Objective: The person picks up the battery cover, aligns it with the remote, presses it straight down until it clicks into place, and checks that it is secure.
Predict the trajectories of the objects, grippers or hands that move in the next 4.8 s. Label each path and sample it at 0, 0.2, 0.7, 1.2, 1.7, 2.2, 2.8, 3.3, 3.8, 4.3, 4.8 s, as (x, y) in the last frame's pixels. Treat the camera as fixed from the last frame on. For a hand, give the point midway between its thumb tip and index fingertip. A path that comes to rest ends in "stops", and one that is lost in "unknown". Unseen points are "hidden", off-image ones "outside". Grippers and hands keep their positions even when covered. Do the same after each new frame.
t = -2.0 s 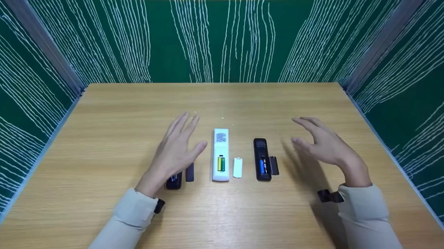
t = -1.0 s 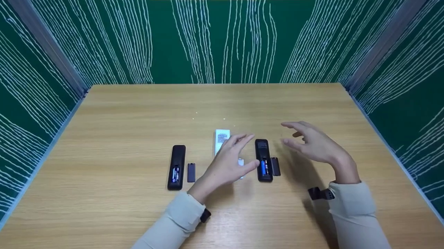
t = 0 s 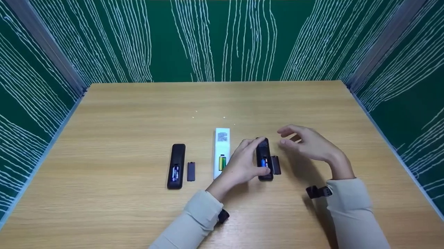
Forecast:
left hand: (276, 151) (276, 152) (275, 155) (274, 161) stops
right hand: (287, 136) (287, 137) (285, 139) (283, 141) (283, 143) (282, 148) (284, 156) (283, 156) (283, 157) (284, 155) (285, 150)

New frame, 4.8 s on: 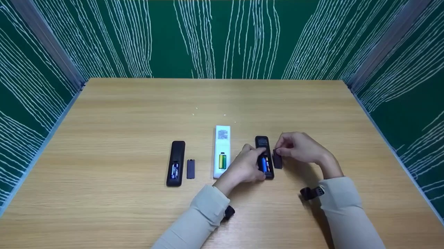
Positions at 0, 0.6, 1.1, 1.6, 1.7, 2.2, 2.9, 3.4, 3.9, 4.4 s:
black battery cover: (277, 160) (277, 157) (277, 152) (275, 151) (275, 151) (270, 153) (267, 158) (267, 160) stops
right hand: (286, 149) (286, 146) (287, 143) (284, 141) (284, 142) (281, 143) (278, 147) (278, 149) stops

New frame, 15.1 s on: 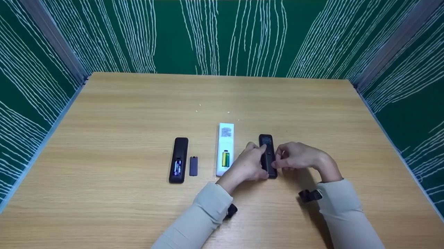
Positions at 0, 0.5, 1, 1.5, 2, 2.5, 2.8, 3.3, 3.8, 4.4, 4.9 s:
left hand: (274, 158) (274, 158) (274, 157) (274, 158) (274, 158) (274, 158) (274, 157) (274, 158) (274, 158) (275, 157) (268, 136)
right hand: (285, 163) (285, 162) (284, 158) (283, 155) (284, 158) (284, 161) (284, 162) (284, 161) (284, 157) (284, 157) (283, 148)

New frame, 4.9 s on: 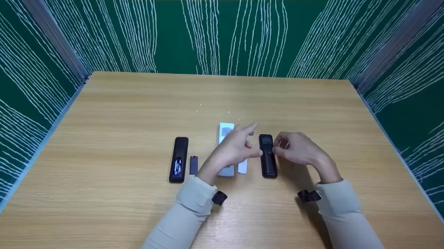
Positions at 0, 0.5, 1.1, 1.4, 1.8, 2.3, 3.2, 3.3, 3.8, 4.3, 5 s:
left hand: (269, 136) (249, 123) (234, 136) (233, 140) (233, 145) (233, 151) (232, 156) stops
right hand: (283, 148) (277, 132) (260, 131) (253, 132) (253, 135) (253, 142) (251, 146) (251, 146) (252, 148) (252, 152) (252, 154)

